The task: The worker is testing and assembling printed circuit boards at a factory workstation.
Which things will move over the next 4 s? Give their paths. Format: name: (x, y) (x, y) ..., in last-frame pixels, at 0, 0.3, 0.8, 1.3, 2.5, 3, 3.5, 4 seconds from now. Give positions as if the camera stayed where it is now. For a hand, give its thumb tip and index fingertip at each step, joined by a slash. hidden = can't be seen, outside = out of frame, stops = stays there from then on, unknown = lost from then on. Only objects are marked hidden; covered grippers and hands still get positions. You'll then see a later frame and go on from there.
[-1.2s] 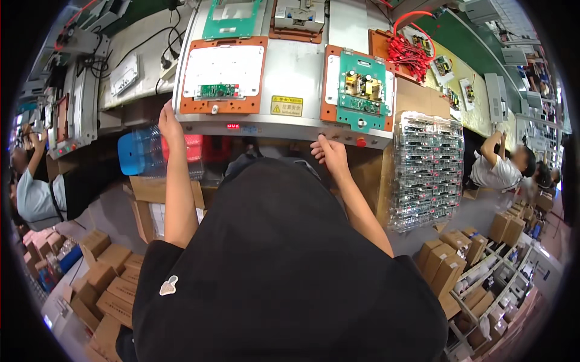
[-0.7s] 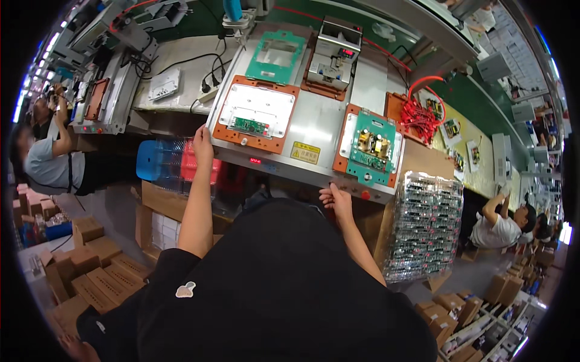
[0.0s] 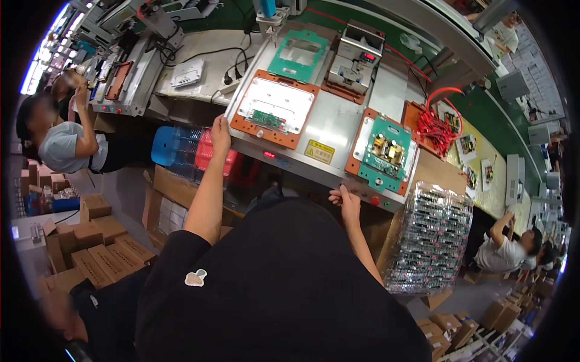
green hinged fixture cover with window: (299, 55) (299, 55) (298, 59) (300, 92) (264, 106) (280, 107) (295, 100) (300, 97)
left hand: (222, 117)/(224, 114) (217, 117)/(219, 114) (288, 43)/(282, 41) (283, 89)/(288, 83) (245, 146)/(239, 136) (278, 147)/(267, 136) (293, 139)/(289, 132) (297, 129)/(294, 123)
right hand: (343, 185)/(331, 191) (338, 186)/(328, 192) (334, 205)/(332, 200) (335, 188)/(335, 180) (344, 190)/(339, 199) (332, 185)/(332, 190) (305, 139)/(305, 126) (313, 139)/(306, 125)

